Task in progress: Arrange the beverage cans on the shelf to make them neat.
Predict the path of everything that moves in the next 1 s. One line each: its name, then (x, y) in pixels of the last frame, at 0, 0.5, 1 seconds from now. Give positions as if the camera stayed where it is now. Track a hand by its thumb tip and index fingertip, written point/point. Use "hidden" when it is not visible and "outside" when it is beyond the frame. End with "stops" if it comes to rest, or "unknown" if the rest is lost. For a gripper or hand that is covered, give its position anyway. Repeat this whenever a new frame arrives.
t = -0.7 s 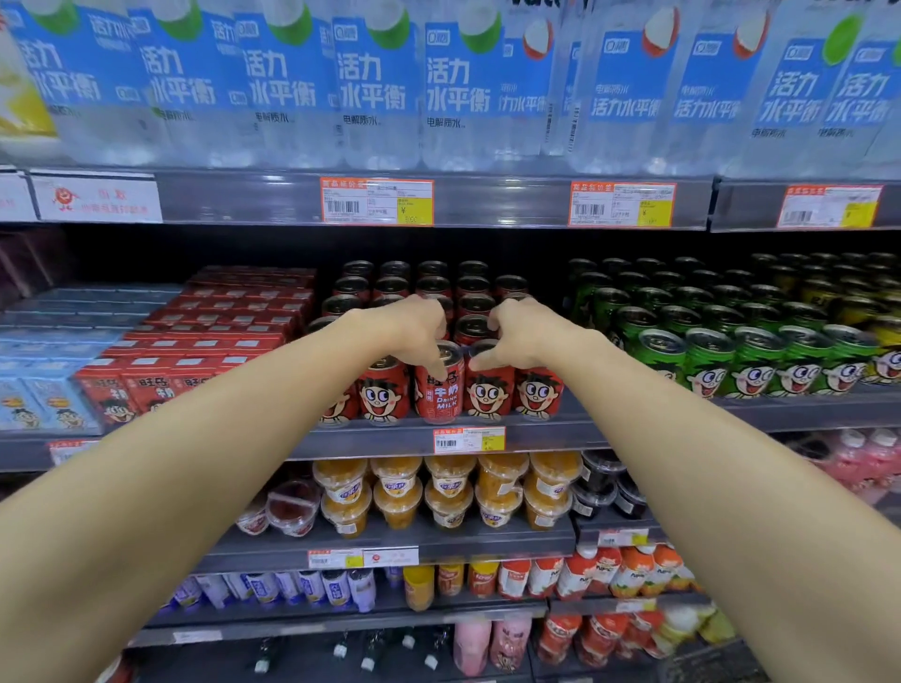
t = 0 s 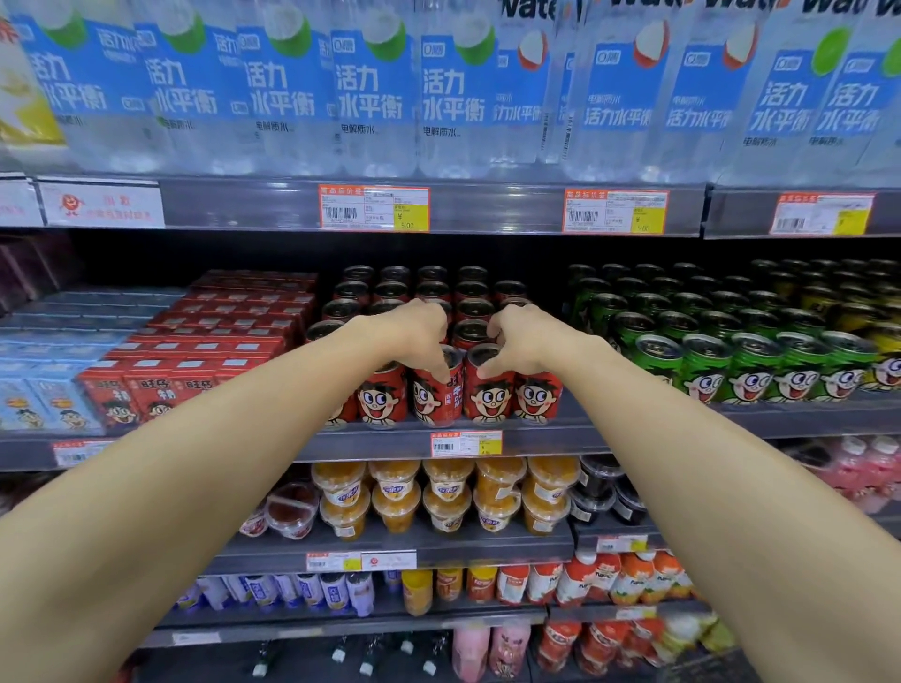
left hand: (456, 380)/(436, 335) (469, 367)/(432, 335) (468, 366)/(432, 335)

